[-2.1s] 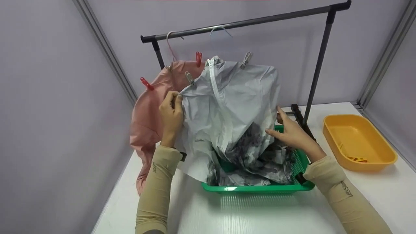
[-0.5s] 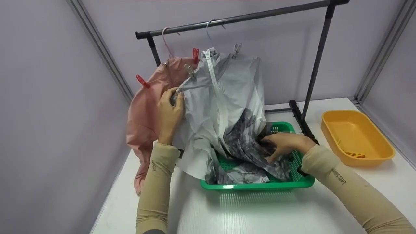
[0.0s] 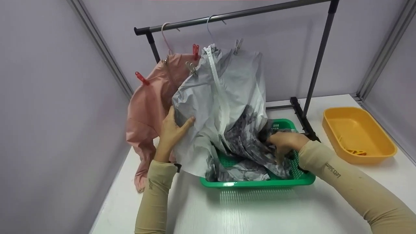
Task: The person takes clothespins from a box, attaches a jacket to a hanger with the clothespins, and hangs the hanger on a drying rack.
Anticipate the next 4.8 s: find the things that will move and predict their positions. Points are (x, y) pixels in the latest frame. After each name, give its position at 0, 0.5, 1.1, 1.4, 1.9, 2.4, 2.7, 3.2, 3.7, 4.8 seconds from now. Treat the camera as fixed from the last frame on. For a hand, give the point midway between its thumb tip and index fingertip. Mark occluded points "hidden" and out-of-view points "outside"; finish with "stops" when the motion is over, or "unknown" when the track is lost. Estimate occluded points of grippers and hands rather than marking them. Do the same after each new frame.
left hand: (185, 111) (194, 137) (187, 137) (180, 120) (182, 127) (184, 136) (187, 136) (195, 146) (228, 158) (237, 161)
right hand: (272, 156) (273, 156) (272, 149) (270, 137) (262, 94) unknown

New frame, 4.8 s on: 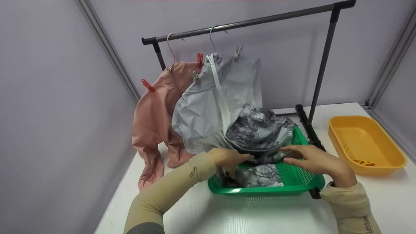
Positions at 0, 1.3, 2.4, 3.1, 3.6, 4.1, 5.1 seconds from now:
gray zippered jacket pinned to a blue hanger: (225, 118) (225, 117) (223, 110) (220, 110) (221, 107) (218, 104) (218, 104)
left hand: (244, 167) (238, 160) (211, 132) (236, 144) (238, 124) (223, 129) (241, 120)
right hand: (281, 155) (285, 153) (289, 152) stops

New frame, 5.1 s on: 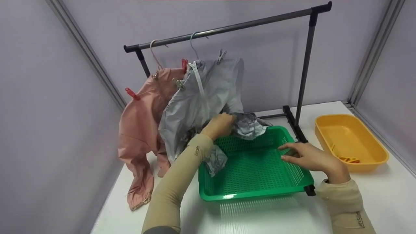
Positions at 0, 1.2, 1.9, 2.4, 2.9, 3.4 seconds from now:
left hand: (230, 125) (207, 156) (187, 150) (189, 158) (199, 165) (203, 165)
right hand: (278, 154) (278, 154) (278, 156) (277, 156) (287, 152) (294, 151)

